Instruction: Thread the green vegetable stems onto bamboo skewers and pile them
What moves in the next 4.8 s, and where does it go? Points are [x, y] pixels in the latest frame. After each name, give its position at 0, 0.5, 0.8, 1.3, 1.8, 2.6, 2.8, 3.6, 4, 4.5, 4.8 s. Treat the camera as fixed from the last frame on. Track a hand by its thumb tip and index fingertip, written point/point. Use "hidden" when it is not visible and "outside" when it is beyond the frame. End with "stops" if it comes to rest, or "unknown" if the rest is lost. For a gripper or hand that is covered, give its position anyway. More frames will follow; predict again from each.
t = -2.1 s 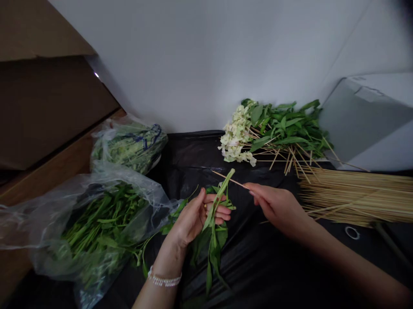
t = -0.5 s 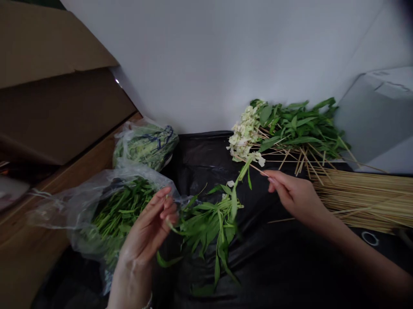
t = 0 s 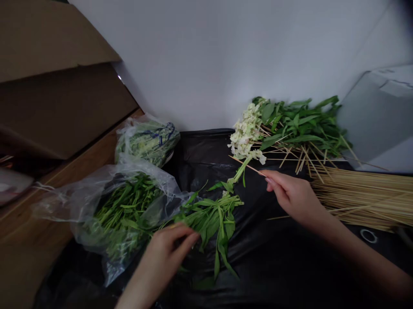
bamboo skewer: [254, 170] [254, 169] [252, 169] [241, 180] [241, 183] stops
thick leafy green stem: [239, 173] [241, 170] [239, 172] [230, 183] [229, 185] [229, 186] [230, 184] [230, 180] [230, 180] [230, 179] [230, 182]
long leafy green stem: [221, 230] [221, 224] [213, 187] [216, 183] [216, 186] [216, 187] [224, 189] [225, 180] [226, 178] [231, 174] [230, 177]
left hand: [197, 237]/[196, 245] [221, 225]/[218, 226] [216, 178]/[216, 176] [218, 178]/[217, 173] [221, 180]/[218, 175] [223, 182]/[220, 177] [227, 184]/[227, 182] [219, 181]/[220, 180] [224, 183]/[224, 183] [224, 188]/[225, 184] [225, 191]/[228, 179]
right hand: [272, 183]/[259, 174] [274, 181]/[259, 172] [272, 182]/[258, 174] [259, 190]/[247, 184] [257, 192]/[247, 185] [256, 194]/[246, 187] [256, 195]/[245, 188] [257, 195]/[245, 185] [257, 196]/[245, 184] stops

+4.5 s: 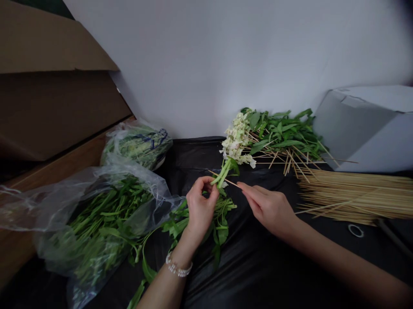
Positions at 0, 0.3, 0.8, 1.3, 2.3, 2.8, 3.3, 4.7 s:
bamboo skewer: [232, 184] [232, 186] [233, 183] [233, 182] [244, 174] [242, 176] [242, 176] [224, 198]
thick leafy green stem: [223, 179] [222, 182] [224, 180] [224, 180] [229, 171] [228, 173] [228, 173] [212, 200]
right hand: [247, 194]/[236, 184] [247, 196]/[235, 186] [248, 194]/[237, 184] [248, 194]/[237, 184] [252, 184]/[245, 179] [251, 186]/[243, 182] [252, 185]/[243, 181] [245, 204]/[230, 201]

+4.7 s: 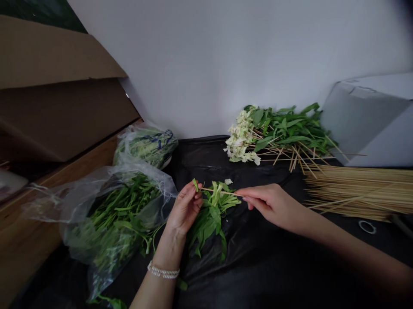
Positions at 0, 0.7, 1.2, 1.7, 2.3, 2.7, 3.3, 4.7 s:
bamboo skewer: [227, 193] [227, 192] [227, 194] [237, 175] [249, 166] [248, 166] [229, 190] [228, 192]
thick leafy green stem: [216, 195] [216, 195] [216, 196] [223, 173] [233, 158] [233, 158] [218, 192] [218, 193]
leafy green stem: [197, 191] [202, 193] [204, 193] [218, 173] [228, 158] [227, 158] hidden hidden
leafy green stem: hidden hidden hidden hidden [208, 204] [199, 191] [201, 196] [198, 200]
left hand: [197, 188]/[196, 183] [201, 190]/[200, 185] [202, 191]/[201, 187] [199, 186]/[200, 183] [219, 199]/[219, 196] [202, 187]/[203, 184] stops
right hand: [249, 199]/[234, 196] [250, 200]/[233, 196] [248, 201]/[232, 198] [253, 185]/[242, 180] [259, 176]/[250, 169] [258, 176]/[249, 170] [248, 198]/[233, 193] [247, 199]/[233, 194]

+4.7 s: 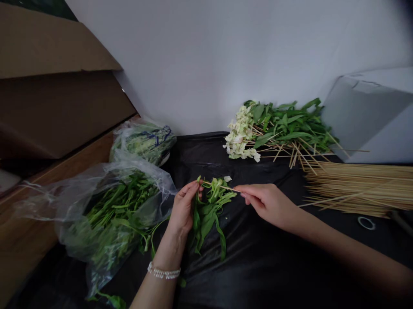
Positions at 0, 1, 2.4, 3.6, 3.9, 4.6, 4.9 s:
bamboo skewer: [228, 189] [229, 189] [253, 159] [242, 164] [229, 188] stops
thick leafy green stem: [217, 190] [217, 190] [238, 151] [228, 162] [218, 189] stops
leafy green stem: [197, 197] [199, 197] [221, 162] hidden hidden hidden hidden
leafy green stem: hidden hidden [205, 194] [196, 188] [199, 190] [202, 190] [208, 190]
left hand: [201, 185]/[201, 182] [204, 185]/[202, 183] [210, 188]/[208, 187] [197, 183]/[195, 176] [200, 184]/[200, 178] [203, 185]/[204, 184] [208, 188]/[209, 187]
right hand: [246, 196]/[232, 191] [246, 196]/[232, 191] [261, 169]/[252, 162] [256, 176]/[245, 171] [251, 195]/[234, 190] [249, 195]/[233, 193] [248, 197]/[232, 194]

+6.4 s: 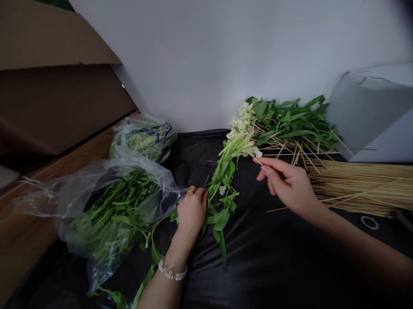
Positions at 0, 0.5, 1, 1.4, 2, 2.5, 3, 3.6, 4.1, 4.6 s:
bamboo skewer: [254, 157] [238, 172] [231, 186] [231, 187] [234, 180] [256, 156] [250, 158] [238, 170] [230, 189] [229, 189]
thick leafy green stem: [239, 149] [225, 170] [219, 187] [219, 187] [221, 179] [241, 148] [236, 150] [226, 168] [219, 189] [218, 189]
leafy green stem: [204, 197] [201, 193] [203, 193] [204, 192] [210, 182] [232, 144] hidden hidden hidden hidden
leafy green stem: hidden hidden hidden hidden hidden [209, 196] [204, 199] [195, 187] [200, 189] [202, 190]
left hand: [206, 194]/[206, 193] [201, 182]/[200, 176] [203, 184]/[203, 180] [204, 185]/[202, 181] [215, 191]/[210, 180] [213, 194]/[209, 187] [211, 189]/[206, 189] [196, 180]/[195, 176] [203, 183]/[201, 179] [203, 184]/[202, 181]
right hand: [264, 168]/[254, 161] [255, 180]/[242, 176] [249, 194]/[234, 189] [250, 193]/[234, 190] [250, 186]/[238, 183] [264, 166]/[256, 159] [262, 169]/[253, 162] [254, 179]/[243, 176] [245, 193]/[235, 193] [244, 193]/[235, 193]

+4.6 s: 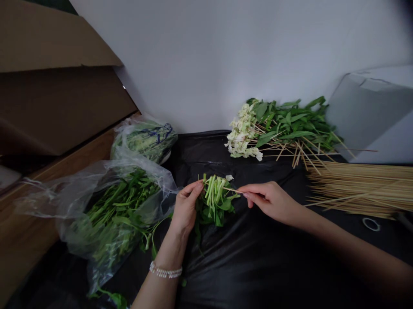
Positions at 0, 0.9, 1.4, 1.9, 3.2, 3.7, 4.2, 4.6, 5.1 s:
bamboo skewer: [230, 190] [230, 190] [231, 190] [230, 190] [227, 182] [229, 172] [273, 153] [310, 137] [310, 137]
thick leafy green stem: [219, 190] [219, 190] [220, 190] [219, 190] [203, 184] [203, 173] [264, 140] [307, 116] [307, 116]
leafy green stem: [203, 191] [204, 191] [204, 191] [204, 191] [192, 182] [191, 171] hidden hidden hidden
bamboo skewer: [311, 204] [311, 204] [311, 204] [311, 204] [311, 204] [311, 204] [311, 204] [294, 208] [252, 195]
left hand: [204, 185]/[203, 182] [205, 185]/[204, 183] [204, 185]/[202, 182] [204, 185]/[203, 182] [203, 184]/[202, 182] [180, 177]/[194, 176] [191, 177]/[200, 176] [203, 185]/[195, 172] [200, 190]/[213, 190]
right hand: [245, 194]/[236, 194] [245, 195]/[235, 195] [245, 195]/[235, 194] [245, 196]/[235, 196] [252, 190]/[242, 190] [260, 185]/[260, 194] unknown

